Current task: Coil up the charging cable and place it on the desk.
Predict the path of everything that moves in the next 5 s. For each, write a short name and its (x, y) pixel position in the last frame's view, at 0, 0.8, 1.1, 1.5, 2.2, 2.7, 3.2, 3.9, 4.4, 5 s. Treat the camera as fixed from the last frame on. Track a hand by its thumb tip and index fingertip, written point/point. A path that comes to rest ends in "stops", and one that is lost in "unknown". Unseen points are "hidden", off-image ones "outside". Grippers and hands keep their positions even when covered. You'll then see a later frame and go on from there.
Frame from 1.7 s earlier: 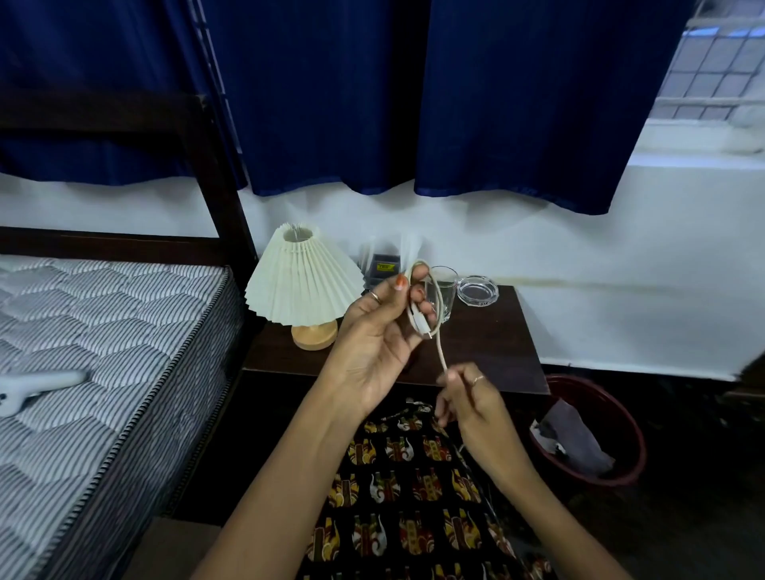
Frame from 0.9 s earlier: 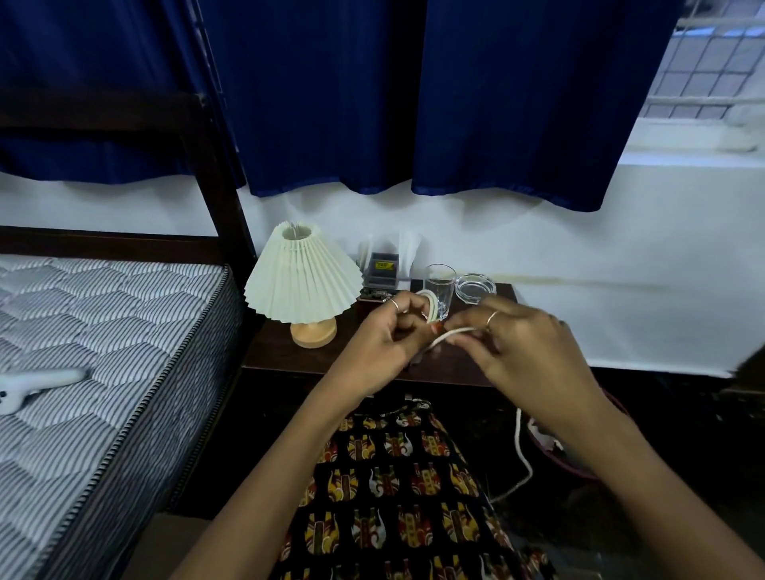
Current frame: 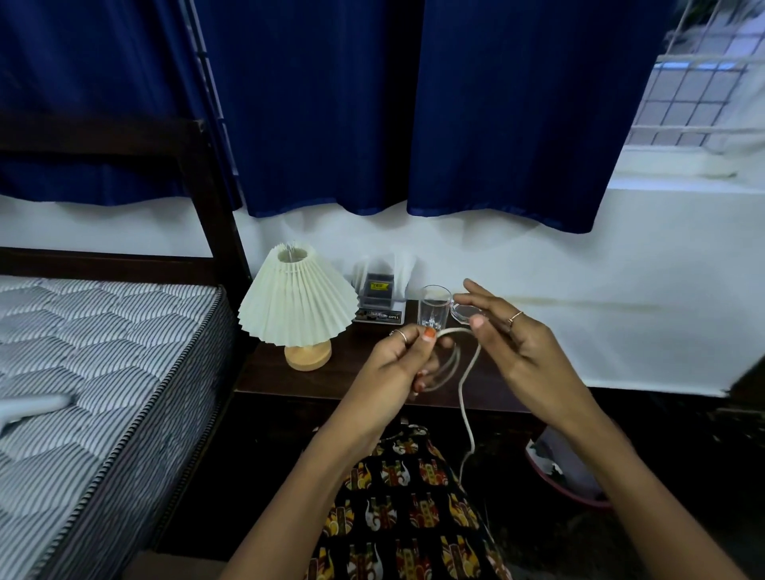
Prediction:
white charging cable: (449, 356) (407, 321) (412, 333) (452, 341) (472, 371) (467, 325) (419, 302) (451, 343) (456, 352) (449, 368)
left hand: (433, 325)/(454, 346) (398, 288)/(407, 286) (426, 305)/(424, 298) (438, 318)/(453, 355) (459, 343)/(481, 370) (449, 295)/(483, 304) (428, 282)/(436, 268) (436, 313)/(457, 345) (433, 316)/(460, 333) (427, 333)/(446, 357)
right hand: (469, 319)/(449, 298) (431, 419)/(403, 384) (441, 396)/(416, 377) (445, 341)/(441, 323) (452, 349)/(462, 345) (494, 344)/(474, 370) (442, 417)/(431, 396) (445, 313)/(434, 310) (466, 324)/(458, 314) (472, 349)/(453, 349)

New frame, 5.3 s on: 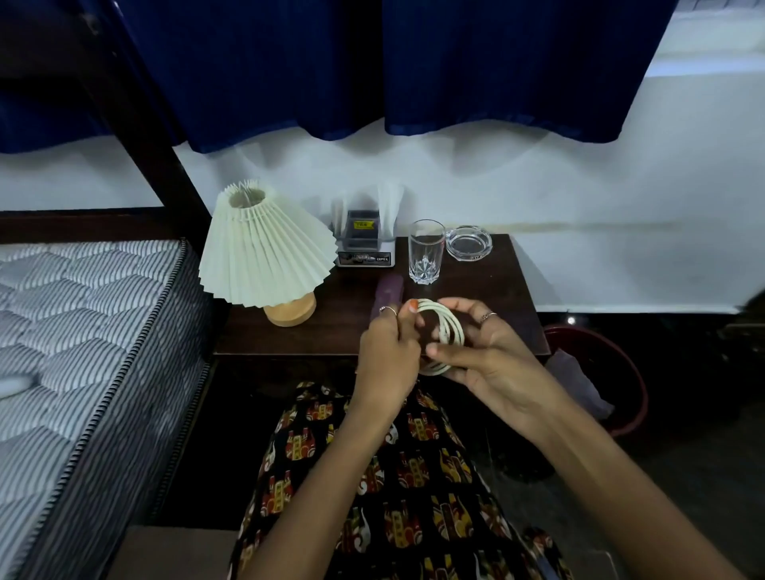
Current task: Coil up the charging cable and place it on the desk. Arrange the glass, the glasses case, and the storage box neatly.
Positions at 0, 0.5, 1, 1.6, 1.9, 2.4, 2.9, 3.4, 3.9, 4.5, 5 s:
white charging cable: (438, 336) (437, 329) (441, 319) (479, 303) (483, 298) (485, 299) (486, 298) (474, 285) stops
clear drinking glass: (426, 251) (426, 251) (426, 251) (426, 251) (426, 251) (426, 251) (426, 251) (426, 251) (422, 249) (451, 202) (466, 218)
left hand: (407, 298)/(420, 323) (417, 299)/(430, 320) (429, 298)/(442, 314) (473, 305)/(463, 288) (476, 298)/(469, 281) (476, 296)/(470, 284) (473, 300)/(470, 283) (401, 301)/(401, 280) (360, 321)/(360, 307) (355, 333)/(353, 309) (357, 336)/(353, 306)
right hand: (424, 358)/(430, 305) (438, 339)/(435, 300) (464, 304)/(448, 299) (495, 282)/(488, 295) (499, 281)/(497, 291) (499, 292)/(499, 290) (493, 298)/(498, 284) (467, 277)/(477, 250) (408, 252)/(434, 217) (436, 202)/(469, 167) (450, 221)/(479, 188)

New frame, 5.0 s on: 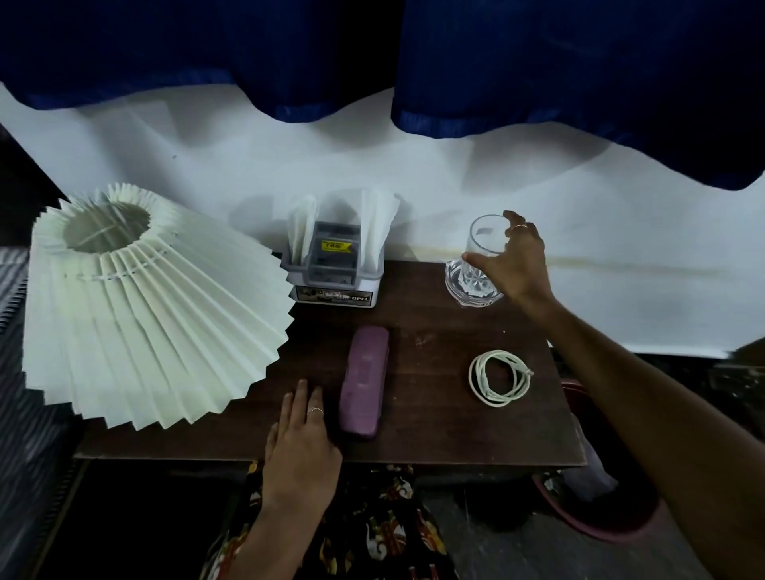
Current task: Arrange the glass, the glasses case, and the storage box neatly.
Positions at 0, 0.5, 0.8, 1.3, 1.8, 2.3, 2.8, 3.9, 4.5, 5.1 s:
purple glasses case: (365, 380) (365, 380) (365, 380) (363, 381) (396, 374) (406, 339) (416, 333) stops
gray storage box with tissues: (335, 267) (335, 267) (335, 267) (335, 267) (335, 267) (335, 267) (335, 267) (336, 265) (372, 267) (372, 267)
left hand: (318, 431)/(315, 375) (319, 430)/(314, 373) (325, 426)/(316, 374) (373, 452)/(359, 375) (370, 406)/(361, 369) (387, 366)/(356, 316) (401, 351)/(369, 311) (345, 269)/(297, 267) (373, 308)/(313, 287) (173, 455)/(121, 400)
right hand: (462, 256)/(505, 213) (462, 258)/(509, 213) (430, 340)/(400, 286) (401, 360)/(353, 328) (422, 374)/(410, 339) (434, 330)/(435, 319) (445, 322)/(449, 316) (360, 304)/(382, 272) (396, 306)/(423, 259) (245, 439)/(233, 392)

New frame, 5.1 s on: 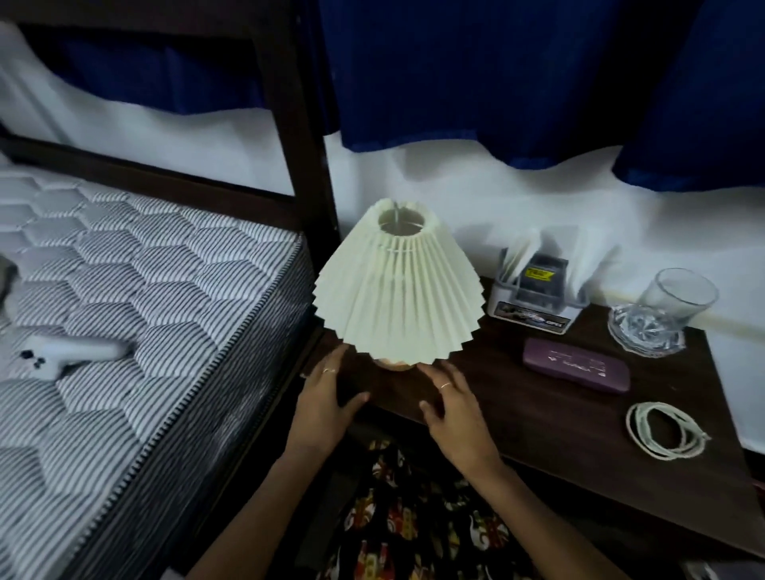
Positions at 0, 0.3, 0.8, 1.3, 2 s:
table lamp with pleated shade: (399, 287) (399, 292) (404, 272) (411, 243) (416, 228)
left hand: (367, 394)/(343, 345) (382, 372)/(361, 363) (381, 344)/(368, 351) (396, 317)/(378, 318) (401, 307)/(385, 304)
right hand: (419, 400)/(416, 362) (404, 374)/(418, 381) (413, 351)/(421, 361) (419, 317)/(432, 328) (421, 308)/(426, 302)

